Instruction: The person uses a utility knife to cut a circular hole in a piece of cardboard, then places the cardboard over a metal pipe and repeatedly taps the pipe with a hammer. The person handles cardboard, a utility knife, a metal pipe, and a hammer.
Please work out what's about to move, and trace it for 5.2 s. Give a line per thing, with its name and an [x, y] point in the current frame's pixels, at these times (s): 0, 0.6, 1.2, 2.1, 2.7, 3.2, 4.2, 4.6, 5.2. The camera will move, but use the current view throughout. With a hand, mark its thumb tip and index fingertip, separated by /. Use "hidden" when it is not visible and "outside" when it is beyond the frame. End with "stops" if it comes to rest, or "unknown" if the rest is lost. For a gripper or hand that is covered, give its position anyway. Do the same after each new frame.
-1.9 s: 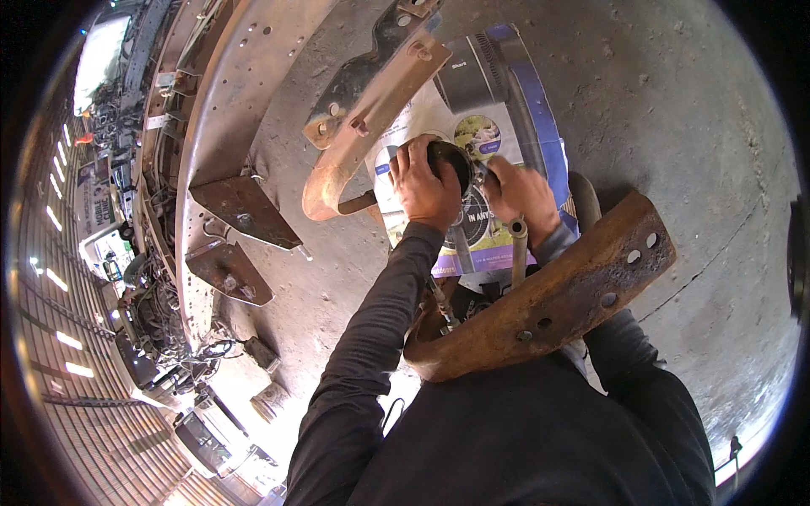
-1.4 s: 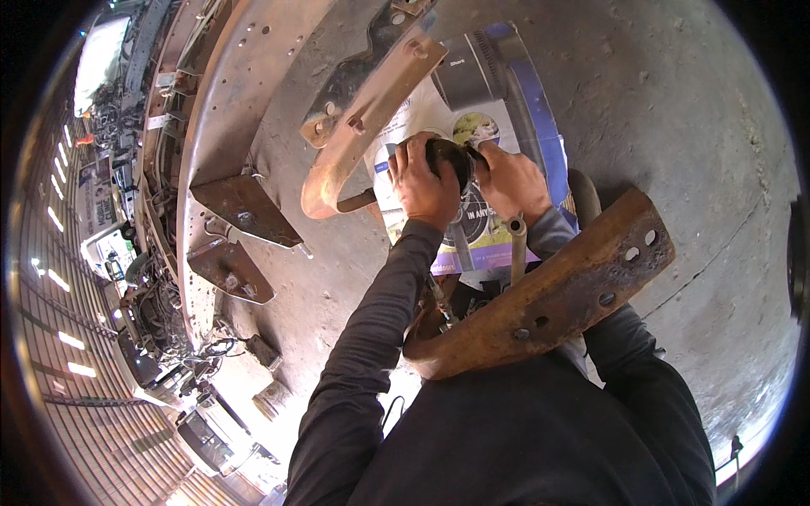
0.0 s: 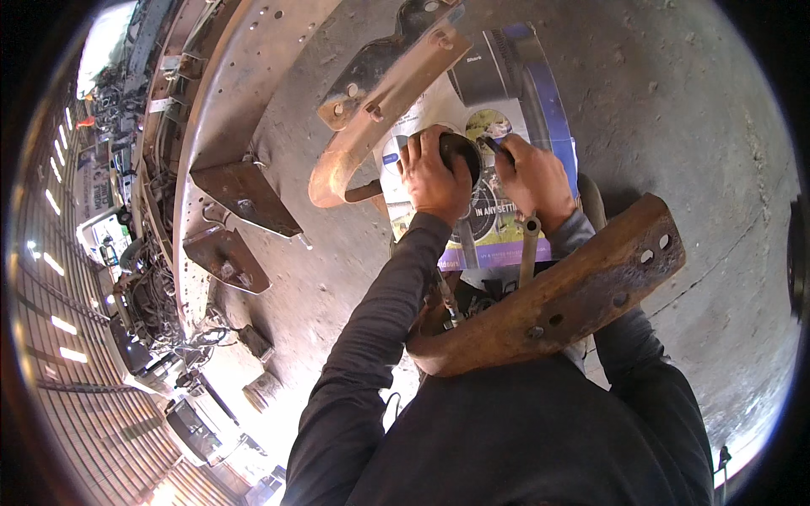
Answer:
utility knife: [496, 148] [498, 144] [584, 159] [709, 203] [689, 147] [679, 148] [657, 180] [600, 185] [618, 254]
printed cardboard sheet: [491, 130] [496, 139] [296, 426] [366, 365] [346, 415] [330, 442] [330, 442] [330, 442] [430, 458]
metal pipe assembly with rusty curved brackets: [458, 157] [461, 155] [461, 152] [474, 131] [471, 136] [466, 138] [471, 123] [432, 83] [477, 109]
left hand: [455, 155]/[443, 129] [456, 154]/[445, 126] [437, 154]/[421, 131] [449, 158]/[433, 131] [463, 178]/[450, 171] [455, 195]/[459, 191] [426, 233]/[425, 218] [409, 176]/[401, 151] [432, 146]/[426, 92]
right hand: [499, 158]/[505, 151] [500, 157]/[505, 155] [518, 114]/[512, 114] [703, 197]/[695, 181] [676, 179]/[677, 154] [670, 186]/[672, 155] [661, 215]/[670, 186] [640, 235]/[653, 212] [616, 278]/[627, 256]

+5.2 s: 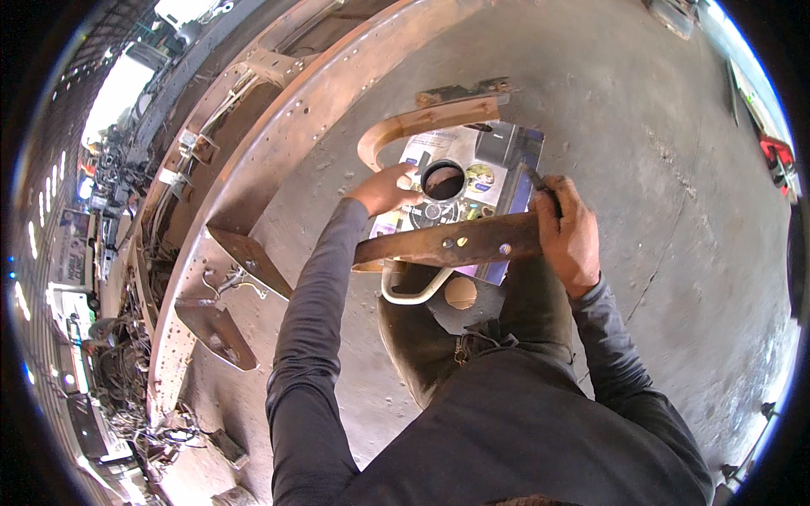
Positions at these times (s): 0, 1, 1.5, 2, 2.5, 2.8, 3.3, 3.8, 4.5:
utility knife: [538, 183] [466, 171] [471, 182] [465, 179] [464, 176] [477, 182] [468, 177] [470, 175] [476, 218]
printed cardboard sheet: [473, 200] [494, 168] [490, 175] [485, 178] [485, 180] [483, 178] [482, 183] [479, 184] [480, 177]
metal pipe assembly with rusty curved brackets: [443, 181] [418, 227] [416, 233] [420, 234] [424, 232] stops
left hand: [417, 200]/[410, 169] [453, 214]/[418, 171] stops
right hand: [544, 195]/[545, 186] [466, 170]/[466, 168] [472, 184]/[472, 183] [469, 181]/[473, 184] [470, 183]/[473, 183] [480, 184]/[483, 186] [473, 181]/[475, 182] [475, 180]/[479, 181] [477, 216]/[481, 218]

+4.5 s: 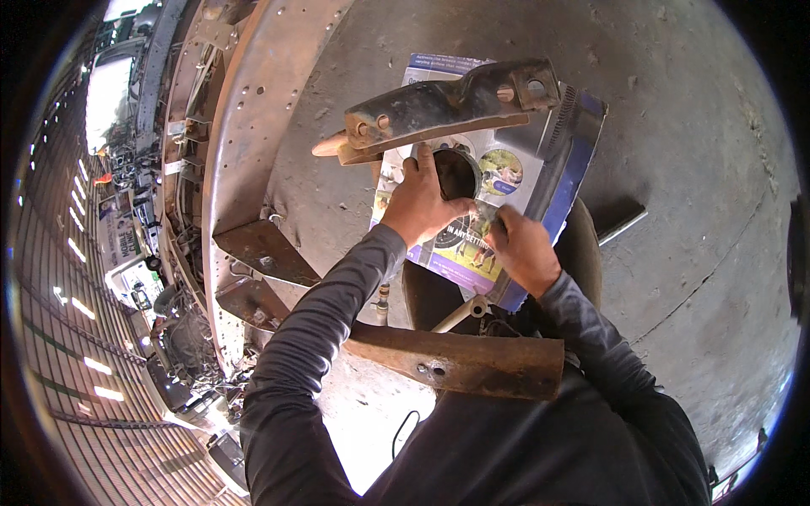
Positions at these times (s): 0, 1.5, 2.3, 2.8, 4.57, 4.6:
utility knife: [495, 218] [495, 173] outside outside [656, 178] [650, 176]
printed cardboard sheet: [494, 187] [488, 200] [497, 195] [517, 219] stops
metal pipe assembly with rusty curved brackets: [454, 173] [458, 172] [456, 180] [454, 183] [489, 262] [484, 262]
left hand: [472, 209]/[418, 143] [475, 211]/[420, 141] [484, 198]/[433, 131] [317, 309]/[306, 299] [365, 233]/[371, 230] [367, 234]/[372, 229]
right hand: [496, 216]/[503, 216] [497, 184]/[504, 182] [460, 10]/outside outside [655, 203]/[666, 179] [654, 202]/[665, 178]

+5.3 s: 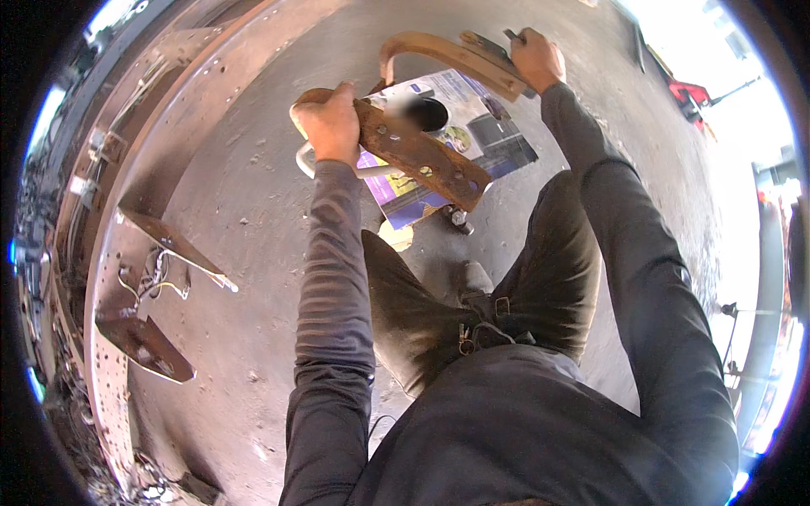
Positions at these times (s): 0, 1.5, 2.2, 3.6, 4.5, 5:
utility knife: [513, 35] [485, 42] [495, 49] [446, 129] [438, 119] [433, 112]
metal pipe assembly with rusty curved brackets: [425, 115] [449, 108] [439, 109] [425, 122] [423, 124] hidden
left hand: [352, 87]/[336, 96] [292, 113]/[322, 107] [429, 122]/[404, 108] [420, 127]/[405, 105] [418, 128]/[403, 106] unknown
right hand: [518, 39]/[522, 39] [497, 49]/[497, 47] [503, 53]/[501, 46] [452, 131]/[449, 127] [459, 119]/[452, 112] [443, 111]/[439, 116]

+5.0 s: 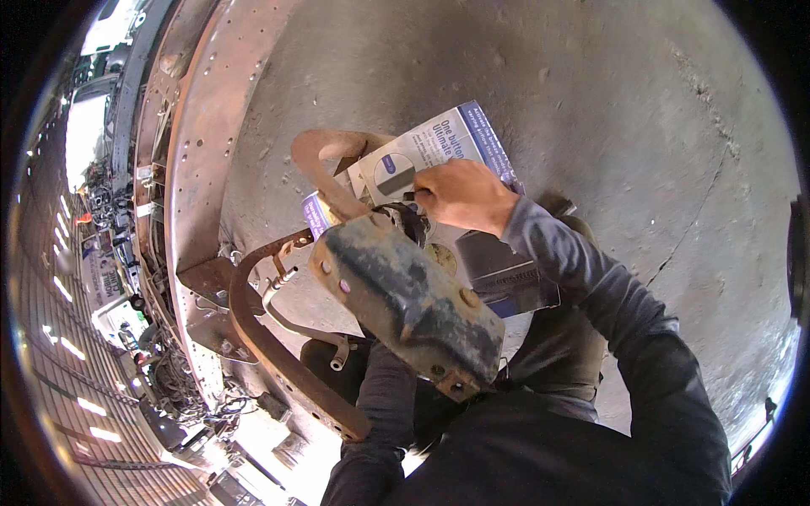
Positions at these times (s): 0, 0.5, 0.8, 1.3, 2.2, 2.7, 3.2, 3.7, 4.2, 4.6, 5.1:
utility knife: [411, 196] [419, 208] [406, 193] [438, 238] hidden hidden [445, 193] [449, 198] [556, 206] [479, 248] [586, 227]
right hand: [423, 196]/[426, 193] [432, 205]/[434, 201] [419, 198]/[421, 193] [441, 234]/[447, 230] [427, 229]/[434, 225] [440, 232]/[441, 221] [447, 204]/[456, 199] [445, 211]/[458, 209] [537, 220]/[541, 195] [472, 265]/[484, 237] [571, 238]/[574, 227]

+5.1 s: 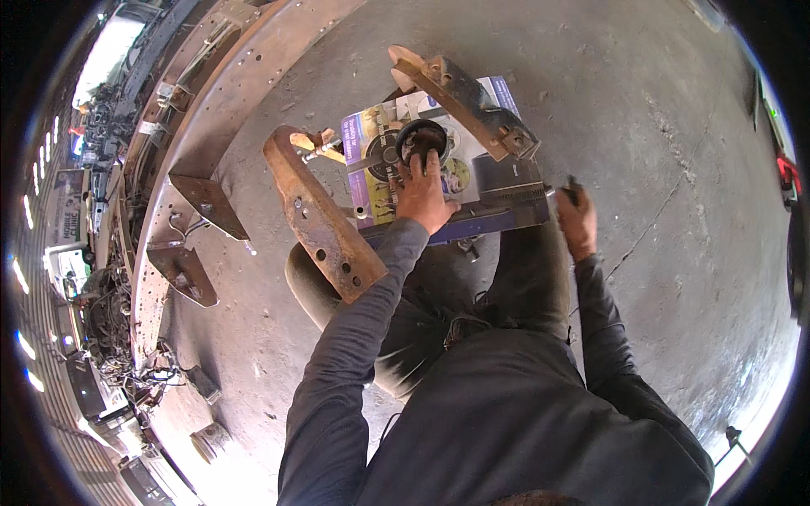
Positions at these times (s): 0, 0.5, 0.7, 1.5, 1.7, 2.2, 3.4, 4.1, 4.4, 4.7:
utility knife: [570, 190] [582, 245] hidden hidden hidden hidden hidden hidden hidden hidden
printed cardboard sheet: [456, 171] [470, 167] [461, 172] [452, 174] [454, 171] [450, 173] [444, 174] [432, 182] stops
ball-peen hammer with metal handle: [470, 247] [470, 247] [470, 247] [470, 247] [470, 247] [469, 258] [503, 220] [486, 203] [480, 203] [487, 206]
left hand: [458, 206]/[431, 149] [461, 201]/[436, 150] [455, 203]/[430, 156] [458, 200]/[437, 157] [458, 200]/[438, 156] [457, 199]/[438, 159] [454, 200]/[416, 143] [456, 228]/[421, 215] [436, 206]/[426, 204] [442, 204]/[432, 204]
right hand: [558, 194]/[559, 193] [582, 245]/[588, 241] [566, 230]/[566, 225] [482, 227]/[481, 218] [487, 231]/[484, 218] [487, 251]/[477, 236] [510, 218]/[514, 198] [498, 201]/[503, 191] stops

